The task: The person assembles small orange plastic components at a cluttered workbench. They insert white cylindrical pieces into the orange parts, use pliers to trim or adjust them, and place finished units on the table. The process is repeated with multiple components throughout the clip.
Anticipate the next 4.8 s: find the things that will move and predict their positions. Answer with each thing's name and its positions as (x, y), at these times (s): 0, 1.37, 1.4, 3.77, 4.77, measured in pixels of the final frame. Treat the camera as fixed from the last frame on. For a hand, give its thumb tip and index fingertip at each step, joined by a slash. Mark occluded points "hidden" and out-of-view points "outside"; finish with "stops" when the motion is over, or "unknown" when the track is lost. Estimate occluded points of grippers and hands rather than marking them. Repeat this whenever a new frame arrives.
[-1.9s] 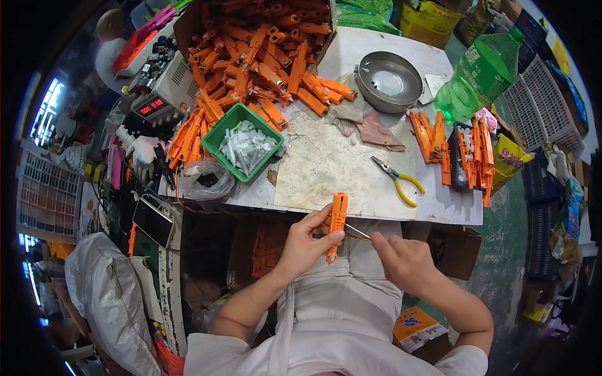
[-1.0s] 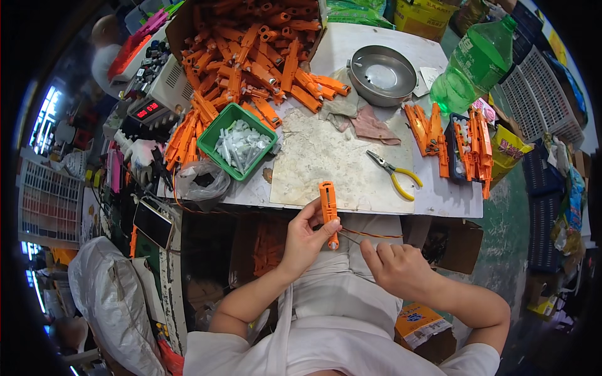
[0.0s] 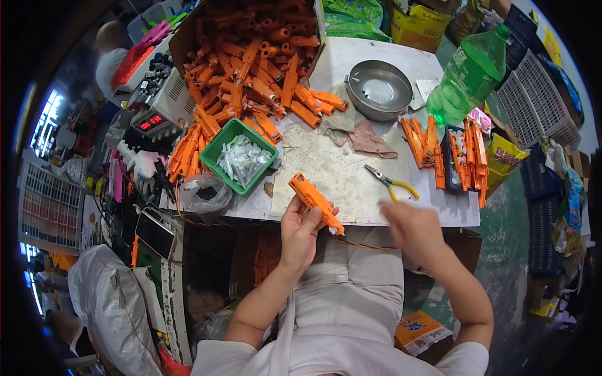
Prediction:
orange plastic housing with inner mechanism: (315, 204) (336, 202) (336, 202) (342, 202) (340, 206)
orange plastic cover shell: (317, 201) (340, 182) stops
right hand: (388, 217)/(384, 204) (551, 315)/(538, 296) (552, 326)/(545, 294) unknown

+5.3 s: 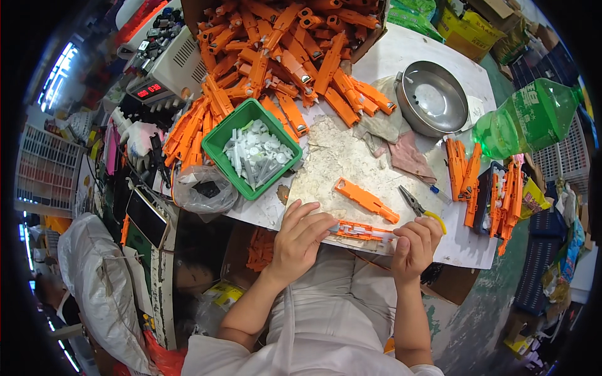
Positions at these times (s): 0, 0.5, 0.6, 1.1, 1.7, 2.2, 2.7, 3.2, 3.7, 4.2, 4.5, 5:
orange plastic housing with inner mechanism: (361, 231) (358, 231) (358, 230) (354, 227) (345, 219) (346, 219) (346, 218) (347, 217) (346, 227) (349, 234) (346, 234) (347, 227)
right hand: (398, 235)/(397, 232) (395, 234)/(396, 233) (395, 233)/(395, 234) (392, 231)/(394, 233) (389, 227)/(395, 228) (388, 226)/(393, 227) (388, 226)/(392, 227) (390, 227)/(394, 227) (347, 245)/(362, 225) (348, 241)/(356, 223) (345, 241)/(356, 223) (347, 254)/(360, 239)

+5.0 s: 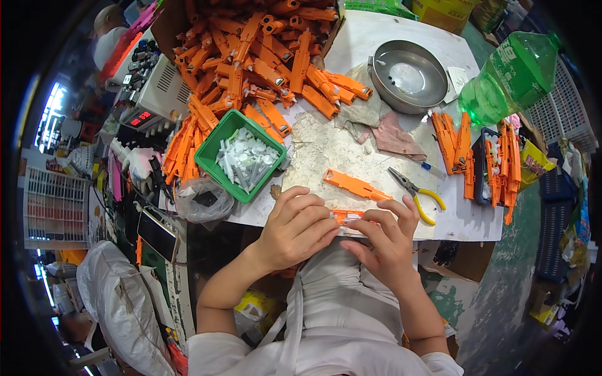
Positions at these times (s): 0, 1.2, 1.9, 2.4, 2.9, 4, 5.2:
left hand: (334, 232)/(334, 224) (483, 161)/(483, 153) (246, 138)/(242, 128) (241, 141)/(237, 135) (235, 146)/(233, 141) (241, 141)/(239, 134) (350, 254)/(356, 260)
right hand: (344, 243)/(354, 226) (439, 202)/(446, 204) (447, 204)/(450, 205) (453, 202)/(457, 203) (452, 202)/(455, 204) (452, 202)/(454, 203) (370, 258)/(379, 255)

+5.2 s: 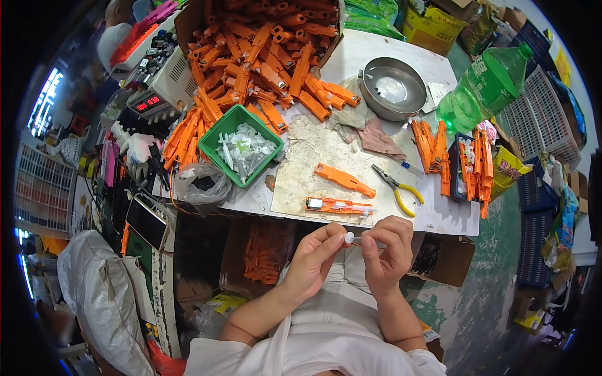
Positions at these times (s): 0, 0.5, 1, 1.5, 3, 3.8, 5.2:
orange plastic housing with inner mechanism: (340, 207) (340, 207) (340, 207) (340, 207) (340, 207) (334, 210) (342, 221)
orange plastic cover shell: (345, 180) (345, 180) (345, 180) (345, 180) (343, 179) (331, 205) (340, 210)
small white plastic insert: (350, 238) (353, 243) (346, 236) (335, 225) hidden hidden hidden
left hand: (339, 235)/(345, 241) (344, 245)/(349, 249) (339, 241)/(343, 244) (326, 235)/(323, 228) (311, 218)/(303, 190) (317, 220)/(307, 190) (319, 221)/(322, 205)
right hand: (357, 238)/(366, 234) (354, 239)/(361, 234) (349, 242)/(356, 235) (340, 223)/(345, 217) (363, 194)/(366, 180) (353, 219)/(350, 201) (364, 223)/(372, 216)

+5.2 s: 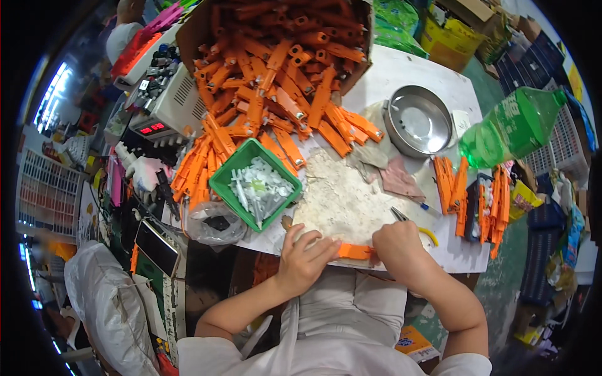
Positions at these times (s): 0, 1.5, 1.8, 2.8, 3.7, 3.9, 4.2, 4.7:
orange plastic housing with inner mechanism: (356, 254) (373, 272) (394, 286) (376, 264) (367, 269) (376, 261) (364, 249) (391, 215)
orange plastic cover shell: (356, 250) (375, 275) (397, 293) (379, 269) (372, 275) (381, 266) (368, 253) (395, 218)
orange twisted wire with plug: hidden hidden hidden (380, 262) (398, 306) (383, 307) (382, 303) (381, 296)
left hand: (334, 258)/(338, 243) (367, 275)/(358, 263) (380, 309)/(387, 284) (355, 278)/(379, 278) (362, 290)/(380, 275) (372, 282)/(385, 266) (370, 274)/(373, 253) (376, 238)/(362, 211)
right hand: (378, 261)/(387, 255) (395, 274)/(387, 263) (423, 281)/(408, 272) (420, 259)/(415, 260) (449, 290)/(448, 286) (386, 300)/(406, 289) (358, 286)/(381, 277) (383, 247)/(397, 247)

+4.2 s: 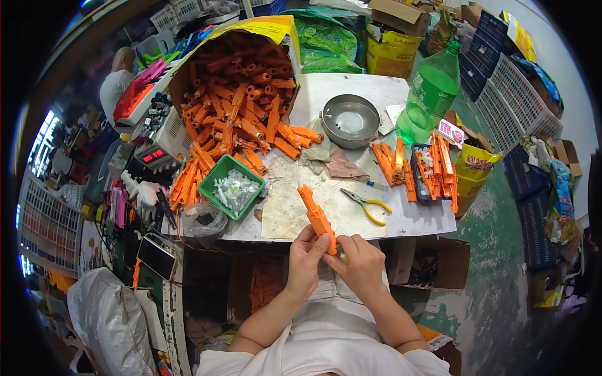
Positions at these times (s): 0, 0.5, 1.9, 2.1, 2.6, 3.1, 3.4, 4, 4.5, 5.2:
orange plastic housing with inner mechanism: (318, 220) (336, 192) (360, 154) (348, 162) (330, 187) (325, 198) (311, 199) (302, 224) (321, 230) (290, 224)
orange plastic cover shell: (318, 218) (336, 190) (360, 153) (348, 161) (330, 186) (325, 197) (311, 198) (302, 223) (321, 228) (290, 222)
yellow-handled pliers: (365, 204) (365, 204) (365, 204) (365, 204) (365, 204) (365, 204) (365, 204) (366, 202) (358, 231) (398, 219)
orange twisted wire with plug: (348, 266) (345, 260) (359, 248) (354, 248) (343, 257) (341, 256) (351, 272) (349, 261) stops
small white nozzle tip: hidden hidden hidden hidden hidden hidden hidden (306, 199) (327, 228) (381, 196)
left hand: (325, 236)/(328, 224) (327, 210)/(313, 194) (310, 200)/(312, 196) (310, 199)/(312, 193) (323, 181)/(330, 184) (322, 189)/(328, 191) (303, 191)/(317, 188) (302, 214)/(312, 210) (318, 232)/(330, 228) (296, 230)/(300, 222)
right hand: (324, 257)/(341, 243) (337, 220)/(350, 218) (355, 176)/(366, 183) (344, 186)/(355, 191) (334, 216)/(348, 218) (329, 227)/(344, 230) (368, 237)/(368, 230) (371, 213)/(375, 204) (352, 241)/(363, 235) (382, 227)/(390, 229)

